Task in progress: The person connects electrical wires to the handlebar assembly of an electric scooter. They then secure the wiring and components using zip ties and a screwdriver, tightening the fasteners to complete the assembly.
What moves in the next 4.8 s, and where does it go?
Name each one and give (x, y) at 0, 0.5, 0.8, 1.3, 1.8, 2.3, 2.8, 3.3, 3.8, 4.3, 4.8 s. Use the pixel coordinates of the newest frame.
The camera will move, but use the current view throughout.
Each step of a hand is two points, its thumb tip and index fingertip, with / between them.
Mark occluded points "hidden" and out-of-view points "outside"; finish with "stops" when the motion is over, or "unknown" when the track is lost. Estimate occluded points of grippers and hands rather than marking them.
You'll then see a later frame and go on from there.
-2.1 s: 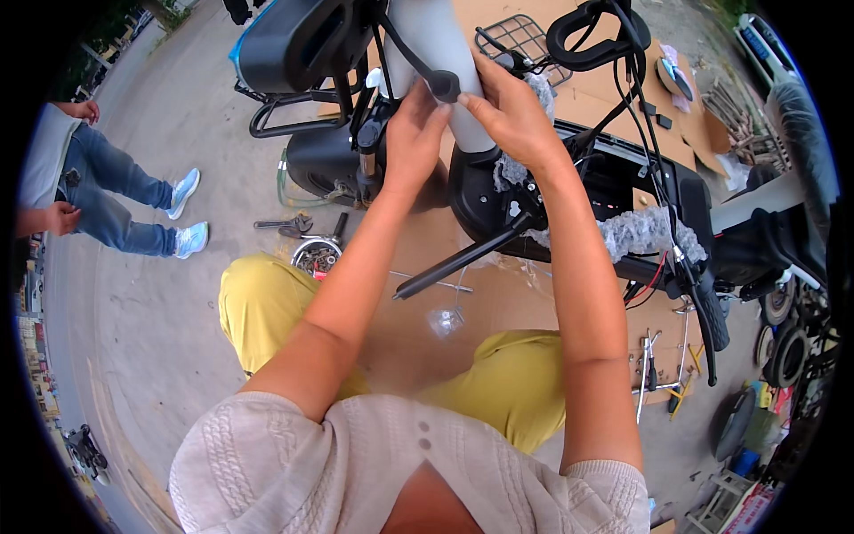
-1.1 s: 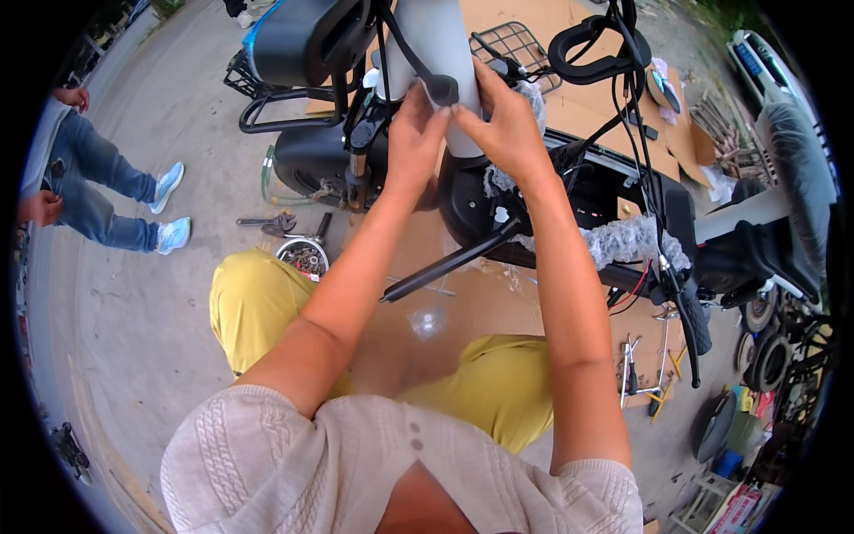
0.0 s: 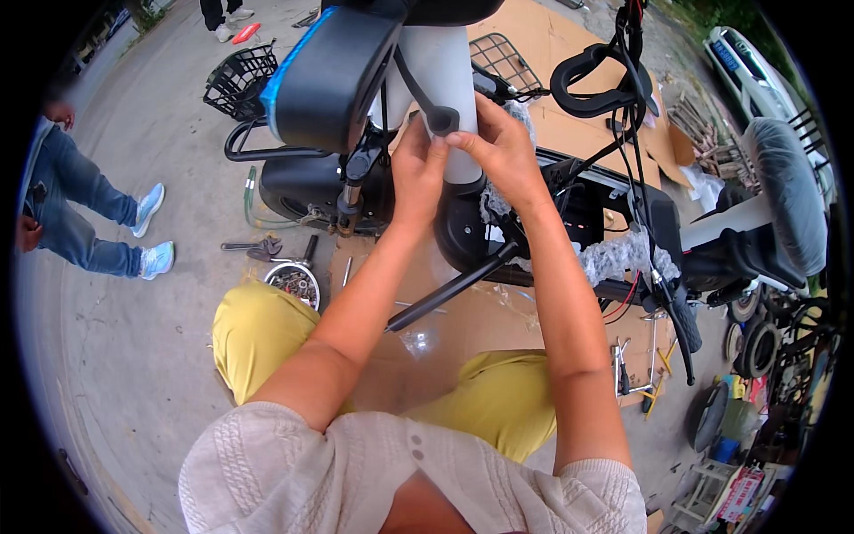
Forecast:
left hand: (445, 130)/(443, 110) (447, 129)/(439, 110) (448, 132)/(442, 110) (454, 132)/(433, 102) (457, 135)/(429, 107) (447, 135)/(435, 104) (430, 118)/(448, 106) (438, 121)/(443, 97) (430, 120)/(441, 102) stops
right hand: (453, 138)/(455, 93) (450, 122)/(456, 95) (452, 120)/(461, 89) (462, 122)/(460, 94) (461, 127)/(464, 98) (472, 125)/(470, 98) (464, 130)/(477, 91) (465, 122)/(476, 91) (456, 134)/(476, 92) (461, 135)/(477, 106) (450, 135)/(470, 106)

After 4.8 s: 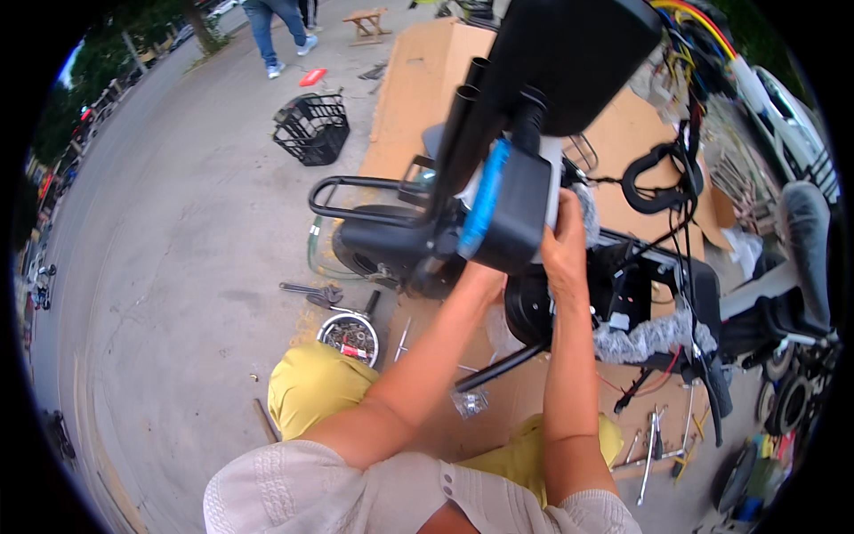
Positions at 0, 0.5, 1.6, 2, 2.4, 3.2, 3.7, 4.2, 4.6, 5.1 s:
black rubber cable grommet: (518, 203) (517, 205) (525, 211) (519, 206) (522, 206) (531, 206) (536, 205) (555, 209) (560, 208) (537, 206)
left hand: (504, 203)/(518, 193) (501, 203)/(511, 189) (533, 222)/(509, 189) (532, 221)/(500, 189) (539, 236)/(513, 187) (532, 212)/(526, 184) (488, 210)/(522, 194) (542, 236)/(528, 201) (543, 244)/(524, 200) (518, 247)/(515, 219)
right hand: (526, 219)/(543, 190) (520, 213)/(531, 184) (537, 212)/(537, 184) (545, 212)/(538, 183) (510, 230)/(539, 181) (532, 214)/(550, 185) (583, 213)/(567, 177) (525, 218)/(561, 189) (527, 218)/(559, 192) (547, 294)/(558, 259)

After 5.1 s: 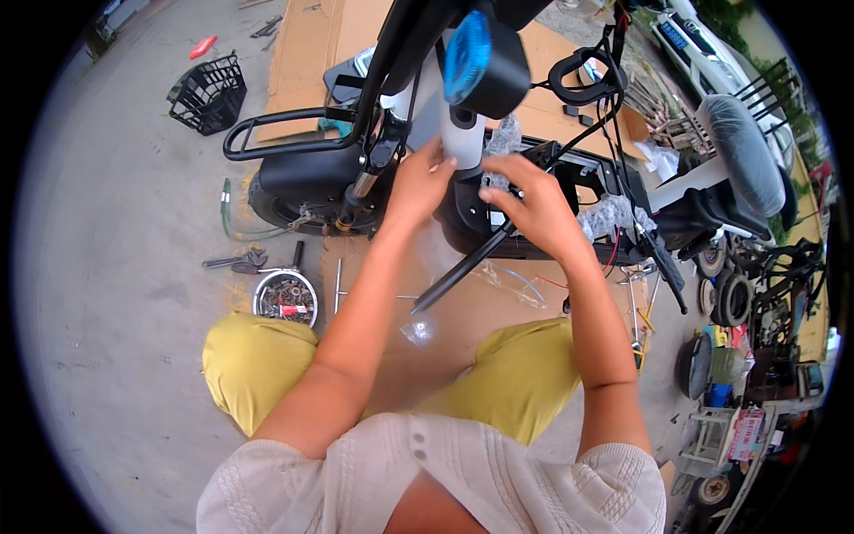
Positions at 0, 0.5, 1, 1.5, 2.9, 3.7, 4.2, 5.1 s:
black rubber cable grommet: (463, 116) (450, 107) (438, 106) (409, 104) (430, 111) (455, 118) (454, 117) (449, 111)
left hand: (449, 157)/(441, 132) (471, 116)/(440, 118) (451, 120)/(423, 95) (422, 125)/(395, 100) (411, 117)/(386, 113) (435, 114)/(456, 103) (432, 115)/(452, 102) (412, 122)/(451, 111)
right hand: (490, 194)/(494, 159) (583, 253)/(583, 231) (517, 168)/(511, 152) (458, 118)/(454, 94) (444, 127)/(463, 93) (438, 125)/(464, 91) (438, 123)/(464, 90) (444, 122)/(457, 101)

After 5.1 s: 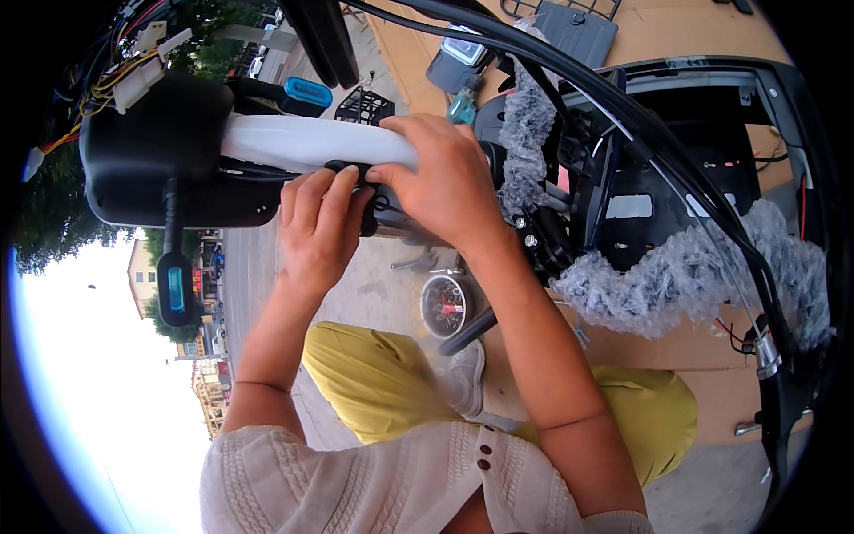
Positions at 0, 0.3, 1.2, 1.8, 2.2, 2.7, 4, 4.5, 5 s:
black rubber cable grommet: (350, 171) (351, 170) (350, 170) (347, 170) (349, 169) (358, 163) (358, 165) (368, 152) (369, 136)
left hand: (353, 187)/(355, 167) (359, 182)/(346, 169) (366, 179)/(353, 179) (366, 180)/(353, 189) (368, 179)/(349, 188) (391, 171)/(365, 158) (391, 162)/(401, 138) (400, 157)/(406, 132) (402, 132)/(398, 108)
right hand: (376, 170)/(387, 127) (378, 169)/(390, 126) (384, 170)/(391, 126) (370, 167)/(386, 125) (372, 164)/(389, 130) (376, 162)/(393, 128) (359, 176)/(367, 117) (361, 167)/(372, 117) (369, 147)/(375, 102)

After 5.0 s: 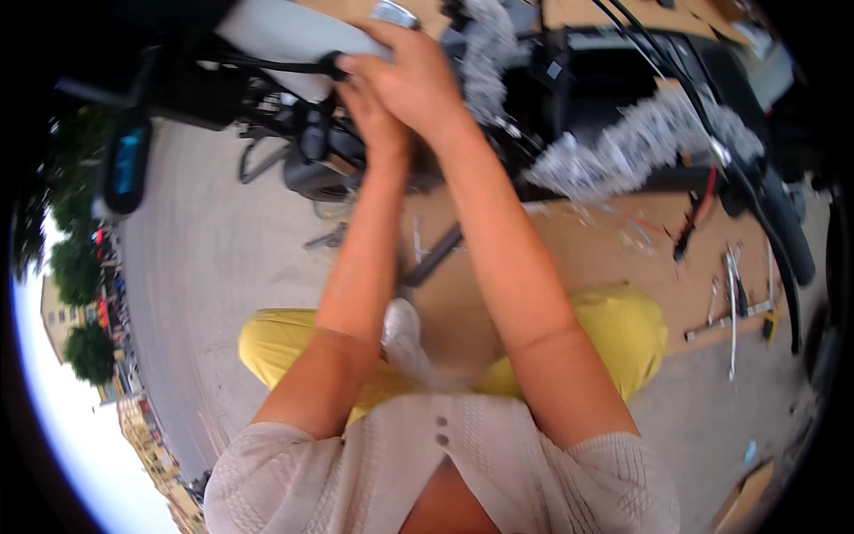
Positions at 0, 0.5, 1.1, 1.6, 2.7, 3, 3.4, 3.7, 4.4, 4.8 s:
black rubber cable grommet: (332, 64) (311, 51) (338, 51) (364, 53) (326, 54) (307, 75) (295, 72) (290, 80) hidden hidden
black-handled screwdriver: (739, 294) (739, 294) (739, 294) (739, 294) (739, 294) (739, 294) (734, 284) (728, 278) (706, 324) (440, 191)
left hand: (364, 64)/(353, 49) (387, 57)/(369, 40) (358, 47)/(361, 39) (381, 63)/(368, 48) (358, 71)/(367, 73) (335, 68)/(334, 80) (317, 61)/(324, 56) (308, 77)/(315, 71) (375, 45)/(366, 37) (391, 51)/(380, 38)
right hand: (346, 63)/(353, 28) (318, 69)/(346, 29) (336, 42)/(342, 10) (395, 54)/(385, 27) (346, 79)/(362, 61) (653, 416)/(636, 405) (731, 276)/(733, 271) (728, 267)/(728, 263) (711, 339)/(709, 305) (486, 225)/(454, 194)

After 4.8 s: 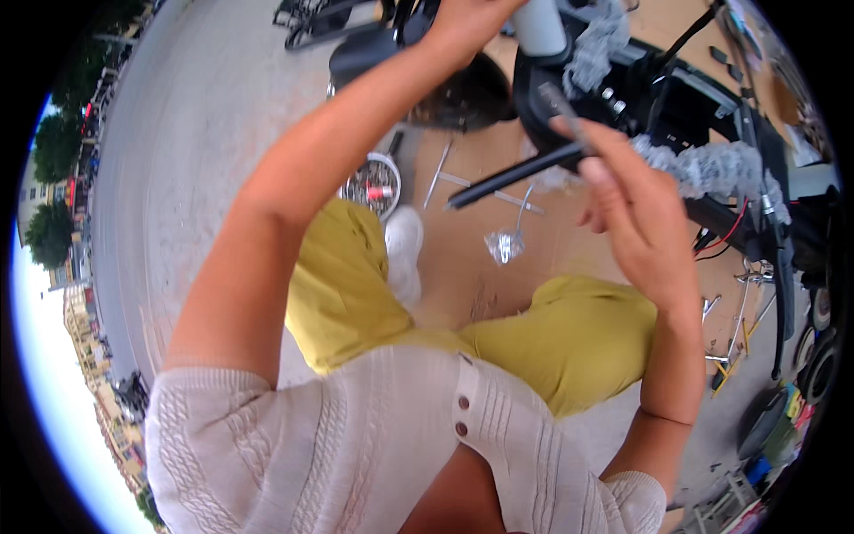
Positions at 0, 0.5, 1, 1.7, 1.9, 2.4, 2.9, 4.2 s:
black-handled screwdriver: (566, 117) outside outside outside (506, 1) outside outside outside
left hand: outside (498, 3)/outside outside (479, 5)/outside (484, 2)/outside (489, 5)/outside outside (499, 4)/outside
right hand: (592, 165)/(566, 127) (553, 24)/(541, 2) (531, 52)/outside (526, 58)/(519, 9) (524, 55)/(517, 11) (519, 34)/(512, 11) (525, 30)/(520, 10) (527, 41)/(521, 2)

